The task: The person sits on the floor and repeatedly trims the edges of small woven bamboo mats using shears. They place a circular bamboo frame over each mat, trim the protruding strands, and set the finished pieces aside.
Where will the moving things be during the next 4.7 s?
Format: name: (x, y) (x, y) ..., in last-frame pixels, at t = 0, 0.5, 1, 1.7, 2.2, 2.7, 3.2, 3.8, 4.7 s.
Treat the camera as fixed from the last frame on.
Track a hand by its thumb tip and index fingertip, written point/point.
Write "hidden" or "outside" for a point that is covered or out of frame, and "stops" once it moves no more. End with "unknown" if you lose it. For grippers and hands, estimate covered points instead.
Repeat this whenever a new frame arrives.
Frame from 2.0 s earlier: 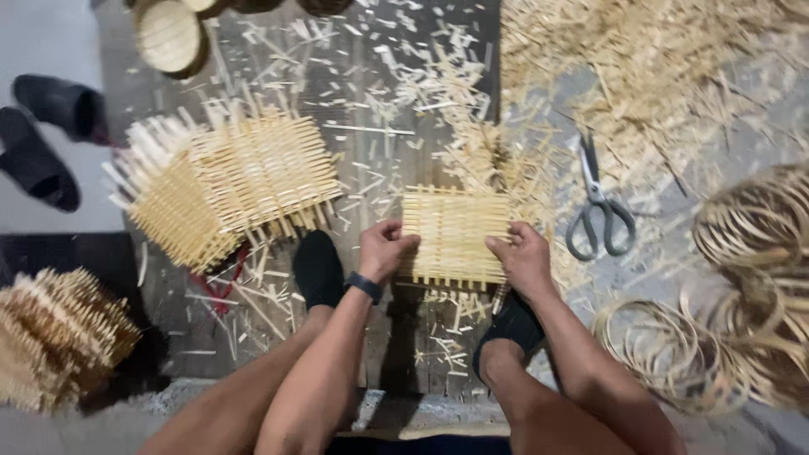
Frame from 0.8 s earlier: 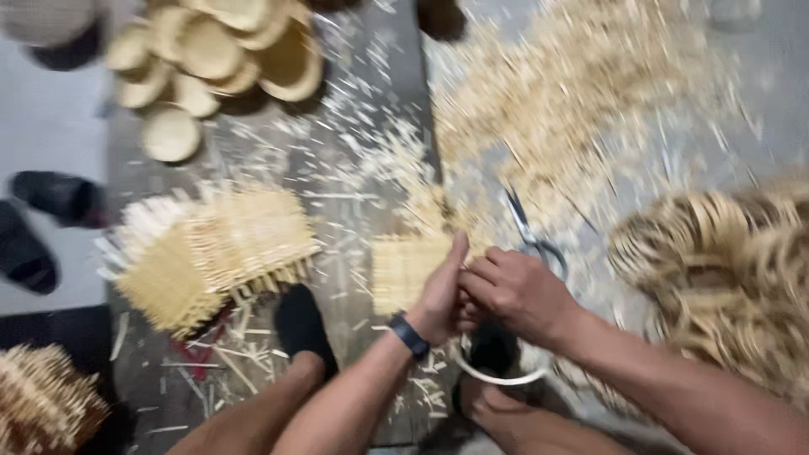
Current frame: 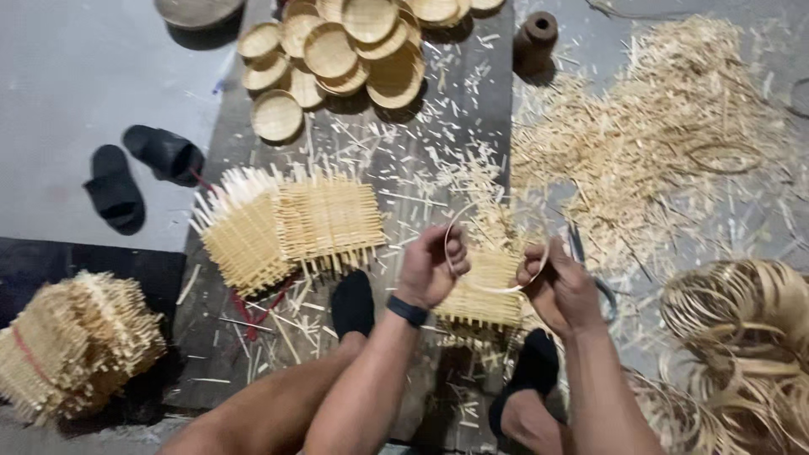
thin bamboo ring: (497, 246) (474, 275) (462, 278) (452, 264) (453, 266) (453, 268) (463, 263) (464, 263) (455, 264)
left hand: (445, 224)/(461, 233) (447, 233)/(442, 243) (433, 235)/(431, 244) (423, 257)/(419, 248) (423, 258)/(419, 251) (424, 260)/(419, 254) (461, 230)/(458, 231) (456, 231)/(444, 238) (429, 249)/(423, 258)
right hand: (560, 237)/(536, 253) (513, 242)/(524, 273) (490, 249)/(492, 264) (482, 266)/(488, 262) (483, 266)/(488, 262) (482, 271)/(489, 269) (458, 293)/(452, 304) (476, 256)/(478, 263) (441, 235)/(451, 238)

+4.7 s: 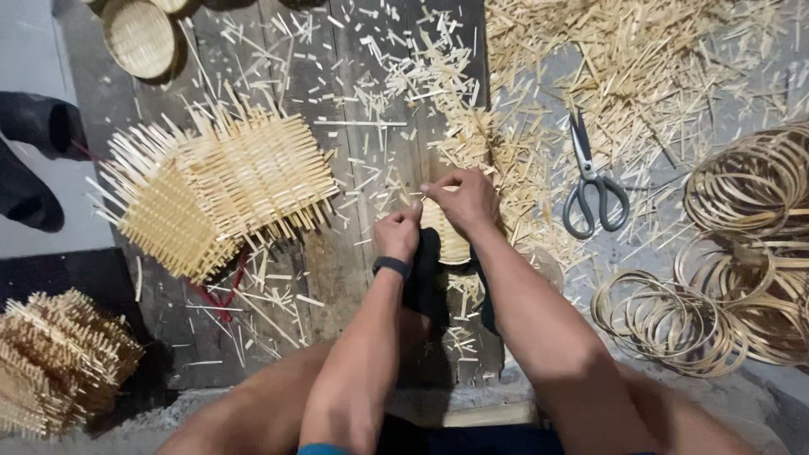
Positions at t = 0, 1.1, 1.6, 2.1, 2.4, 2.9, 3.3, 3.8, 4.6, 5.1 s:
gray metal shears: (589, 177) (577, 197) (504, 256) (499, 263) (532, 248) (523, 224) stops
round wooden mold with block handle: hidden (470, 220) (453, 215) (444, 220) (450, 221) (458, 217) (462, 218) (472, 221) (459, 217) (458, 217)
left hand: (417, 210)/(413, 220) (458, 239)/(442, 200) (449, 236)/(443, 199) (458, 247)/(449, 219) (457, 248)/(448, 213) (473, 244)/(455, 205) (465, 242)/(459, 204) (458, 250)/(463, 210) (464, 255)/(465, 223) (461, 243)/(435, 205)
right hand: (425, 197)/(439, 198) (570, 233)/(576, 216) (493, 266)/(498, 274) (495, 274)/(500, 274) (518, 270)/(537, 270) (532, 242)/(547, 224) (534, 232)/(545, 217) stops

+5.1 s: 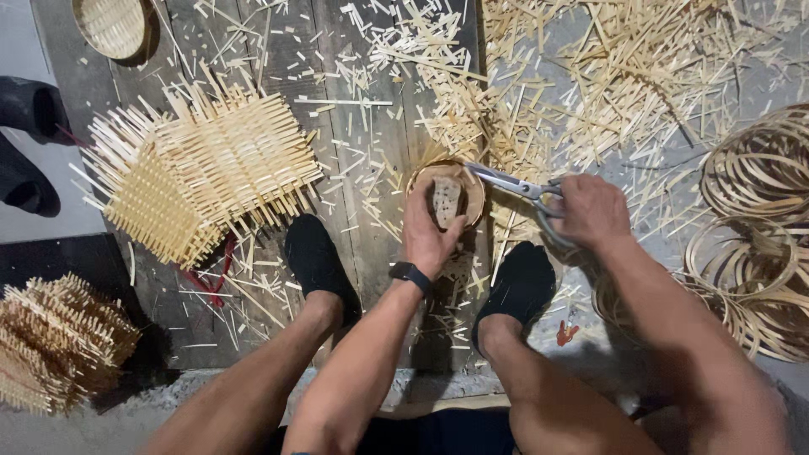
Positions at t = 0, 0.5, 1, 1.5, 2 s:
thin bamboo ring: (446, 196) (450, 198) (452, 205) (454, 205) (468, 224)
gray metal shears: (531, 192) (522, 190) (519, 191) (576, 163) (577, 164)
round wooden mold with block handle: (446, 198) (457, 198) (460, 207) (469, 216) (469, 216)
left hand: (461, 220)/(432, 179) (450, 219)/(449, 182) (450, 225)/(467, 194) (438, 185)/(436, 178) (447, 191)/(446, 188)
right hand: (543, 211)/(563, 192) (539, 211)/(553, 186) (537, 206)/(560, 193) (557, 206)/(587, 181) (494, 212)/(493, 209)

